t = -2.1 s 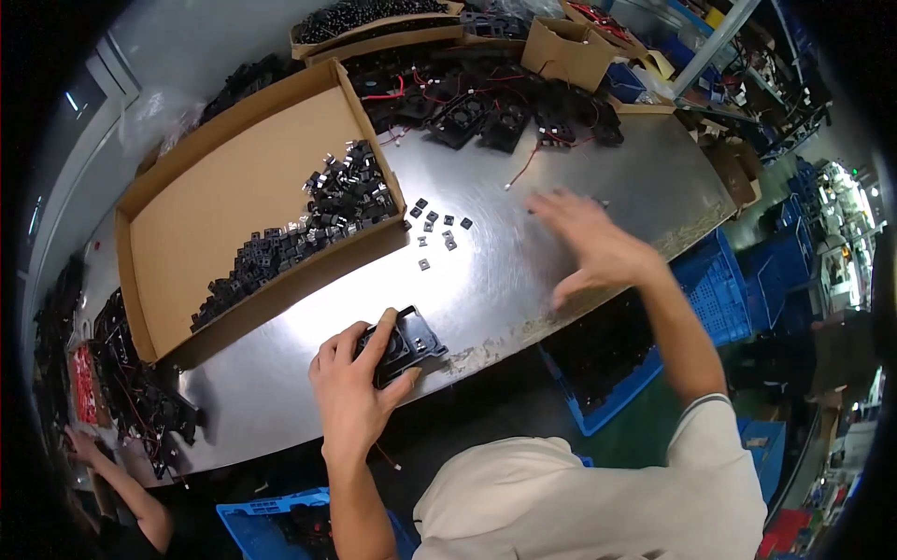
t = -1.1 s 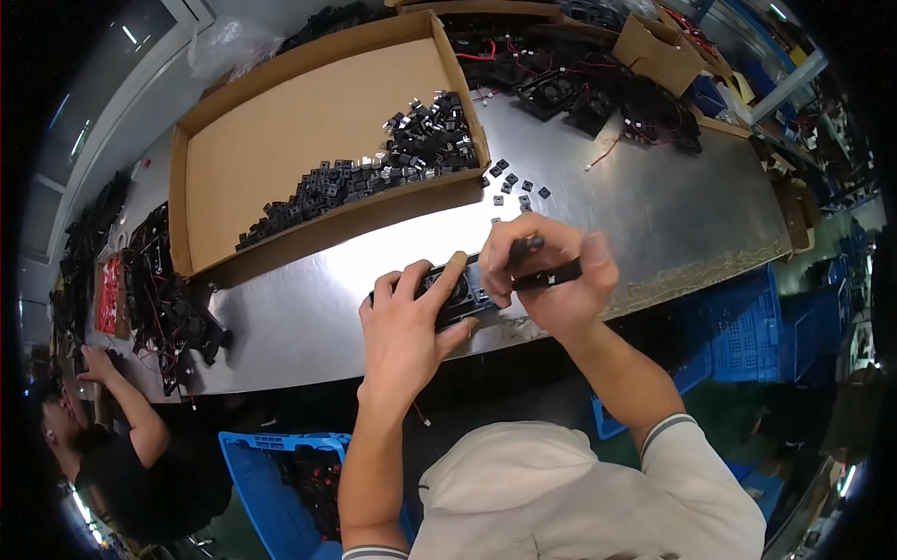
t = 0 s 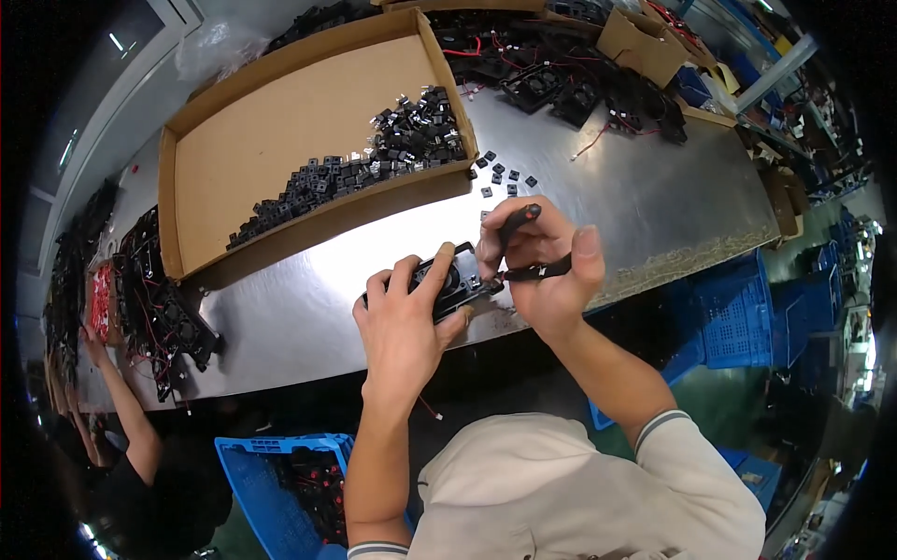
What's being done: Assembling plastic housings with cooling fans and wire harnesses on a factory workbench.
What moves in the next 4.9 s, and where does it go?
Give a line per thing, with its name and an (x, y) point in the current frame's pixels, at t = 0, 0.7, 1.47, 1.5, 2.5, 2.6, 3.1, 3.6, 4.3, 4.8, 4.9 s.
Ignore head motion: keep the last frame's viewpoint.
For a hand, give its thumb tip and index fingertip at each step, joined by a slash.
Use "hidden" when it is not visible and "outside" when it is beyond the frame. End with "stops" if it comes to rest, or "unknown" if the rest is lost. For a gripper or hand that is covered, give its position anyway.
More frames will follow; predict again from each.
black plastic fan housing with wires: (437, 287) (434, 291) (437, 268) (434, 268) (437, 297) (438, 297) (439, 296) (443, 283) (441, 290) (436, 296) (437, 297)
black-handled cutting pliers: (521, 256) (509, 265) (484, 264) (483, 267) (493, 267) (490, 267) (469, 238) (508, 257) (499, 245) (476, 263) (475, 262)
left hand: (457, 316)/(448, 251) (457, 318)/(448, 253) (442, 304)/(473, 252) (441, 304)/(470, 251) (462, 326)/(442, 259) unknown
right hand: (598, 222)/(491, 221) (588, 237)/(478, 230) (519, 293)/(457, 327) (519, 290)/(455, 326) (568, 245)/(459, 240) (567, 245)/(459, 239) (562, 222)/(461, 239) (566, 288)/(509, 350) (615, 191)/(464, 196) (561, 208)/(450, 220) (552, 205)/(449, 222)

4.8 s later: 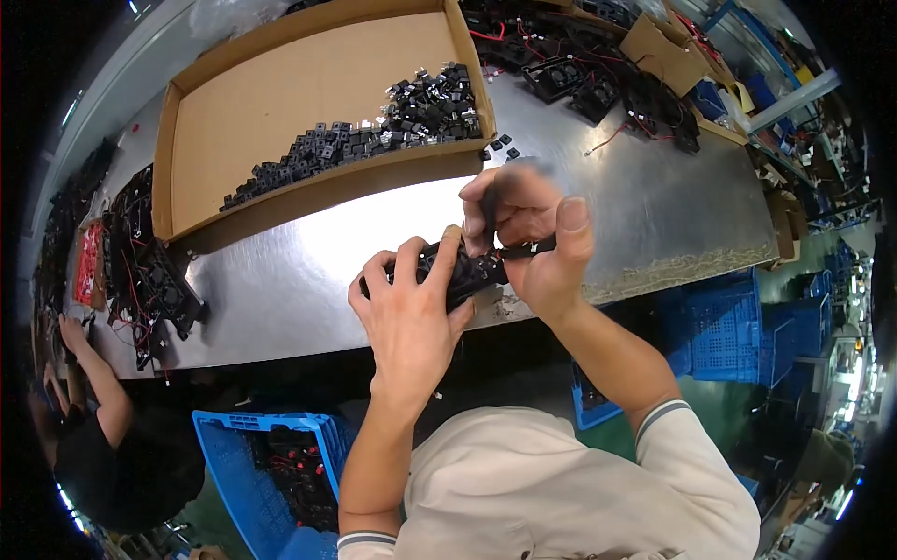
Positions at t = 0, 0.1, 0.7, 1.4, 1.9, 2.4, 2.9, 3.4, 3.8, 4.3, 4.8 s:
black plastic fan housing with wires: (437, 276) (438, 277) (444, 269) (436, 270) (436, 271) (441, 271) (466, 268) (303, 284) (105, 196) (116, 200) hidden
black-handled cutting pliers: (505, 235) (504, 235) (559, 300) (542, 256) (516, 260) (504, 225) (626, 189) (621, 210) (625, 213) (625, 208) (628, 214)
left hand: (456, 305)/(450, 241) (458, 306)/(453, 238) (461, 301)/(449, 231) (455, 299)/(444, 230) (458, 298)/(447, 230) (460, 302)/(453, 231) (471, 305)/(455, 236) (319, 308)/(290, 245) (122, 193)/(90, 174) (197, 288)/(137, 260) (104, 278)/(85, 223)
right hand: (591, 192)/(465, 195) (582, 188)/(464, 198) (638, 350)/(519, 287) (661, 267)/(517, 217) (624, 276)/(486, 228) (596, 179)/(482, 195) (622, 199)/(617, 158) (618, 217)/(620, 184) stops

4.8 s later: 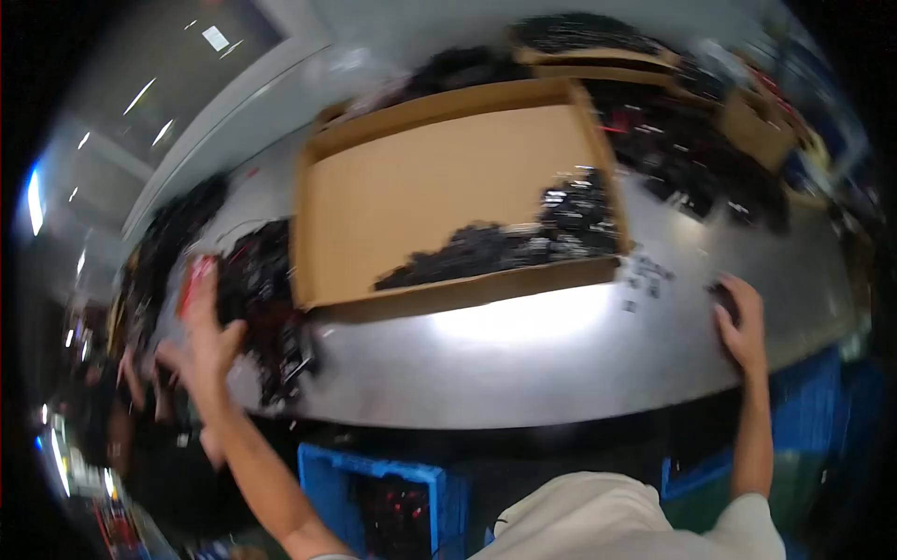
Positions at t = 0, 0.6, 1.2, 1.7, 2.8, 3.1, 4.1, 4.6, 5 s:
black plastic fan housing with wires: hidden hidden hidden hidden hidden hidden (651, 340) (627, 346) (623, 352)
left hand: (233, 325)/(212, 271) (380, 114)/(399, 93) (656, 156)/(647, 144) (701, 175)/(705, 156) (734, 177)/(749, 155) (749, 140)/(761, 132) (624, 533)/(642, 503) (620, 537)/(654, 534) (591, 435)/(594, 409)
right hand: (722, 309)/(724, 281) (505, 404)/(454, 404) (624, 355)/(623, 310) (703, 346)/(714, 333) (685, 331)/(696, 314) (675, 330)/(686, 316) (655, 355)/(654, 316) (635, 367)/(631, 312) (638, 365)/(628, 322)

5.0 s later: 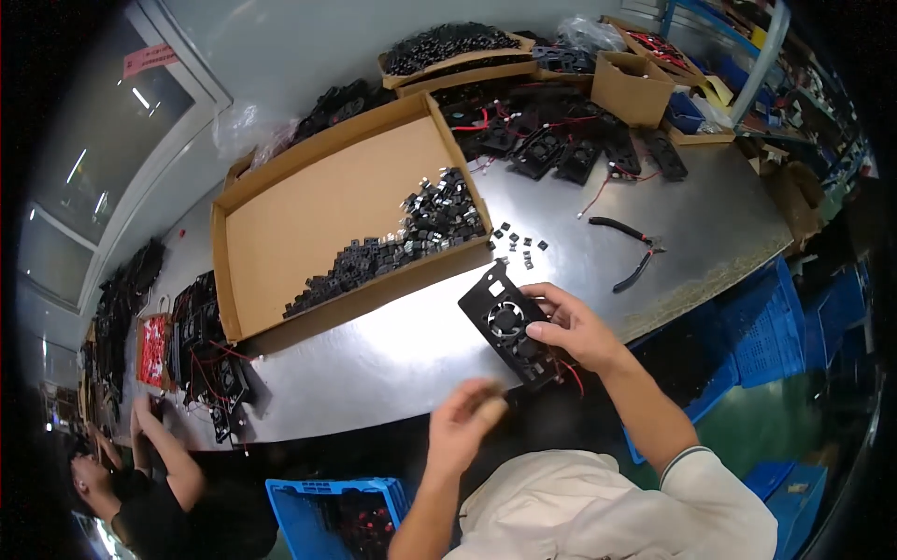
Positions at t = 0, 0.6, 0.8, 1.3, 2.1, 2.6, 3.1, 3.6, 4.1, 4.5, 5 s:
black plastic fan housing with wires: (510, 325) (454, 355) (459, 368) (425, 383) (450, 371) (454, 373) (489, 375) (481, 363) (468, 344) stops
small black socket with metal pins: hidden hidden hidden hidden (499, 316) (461, 353) (499, 364) (495, 353) (501, 343) hidden hidden
left hand: (502, 411)/(500, 385) (462, 368)/(441, 336) (437, 369)/(421, 335) (467, 398)/(389, 355) (429, 376)/(436, 332) (452, 384)/(435, 343) (502, 395)/(480, 344) (491, 384)/(474, 333) (484, 370)/(483, 329) (481, 365)/(465, 311) (486, 370)/(473, 316)
right hand: (527, 333)/(511, 296) (485, 377)/(471, 345) (460, 300)/(450, 287) (407, 250)/(414, 235) (501, 332)/(488, 311) (477, 357)/(466, 340) (507, 372)/(498, 355) (505, 368)/(494, 342) (515, 335)/(504, 322) (504, 339)/(501, 329) (500, 338)/(495, 327)

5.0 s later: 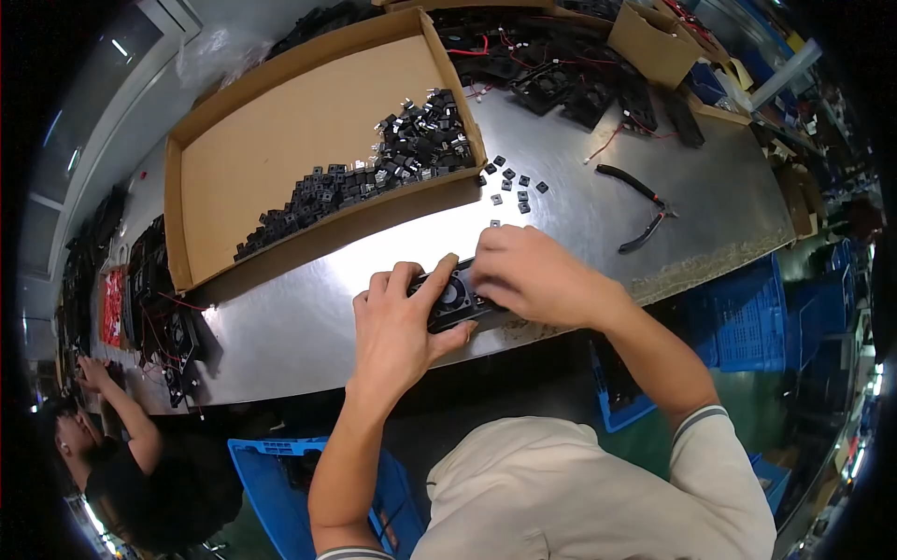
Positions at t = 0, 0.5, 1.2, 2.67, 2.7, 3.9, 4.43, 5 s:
black-handled cutting pliers: (649, 207) (649, 207) (649, 207) (649, 207) (649, 207) (633, 218) (537, 268) (526, 301)
small black square plate: (496, 199) (496, 199) (496, 199) (493, 250) (493, 268) hidden hidden hidden
right hand: (485, 292)/(479, 279) (440, 276)/(426, 256) (492, 298)/(492, 286) (502, 245)/(503, 231) (502, 266)/(502, 250) (610, 241)/(612, 178) (622, 213)/(497, 253) (617, 292)/(493, 293)

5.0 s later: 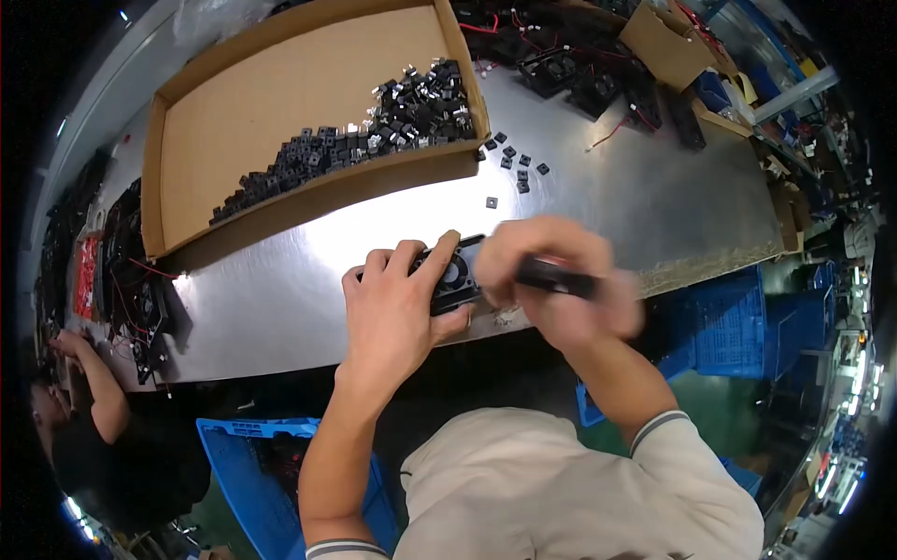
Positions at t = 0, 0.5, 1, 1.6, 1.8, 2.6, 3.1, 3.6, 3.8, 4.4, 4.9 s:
black-handled cutting pliers: (547, 277) (550, 259) (544, 271) (540, 274) (540, 291) (567, 241) (533, 252) (513, 250) (519, 242) (508, 244) (502, 245)
left hand: (458, 315)/(452, 242) (457, 314)/(449, 243) (456, 310)/(448, 242) (458, 309)/(445, 240) (447, 308)/(452, 234) (455, 305)/(454, 232) (456, 311)/(449, 237) (457, 307)/(443, 260) (459, 308)/(446, 260) (459, 310)/(441, 266) (462, 313)/(451, 239)
right hand: (641, 276)/(494, 271) (641, 249)/(498, 230) (639, 264)/(501, 232) (633, 271)/(496, 251) (596, 314)/(495, 303) (666, 221)/(525, 208) (608, 243)/(481, 214) (576, 242)/(471, 212) (593, 237)/(480, 210) (572, 246)/(466, 213) (562, 242)/(467, 209)

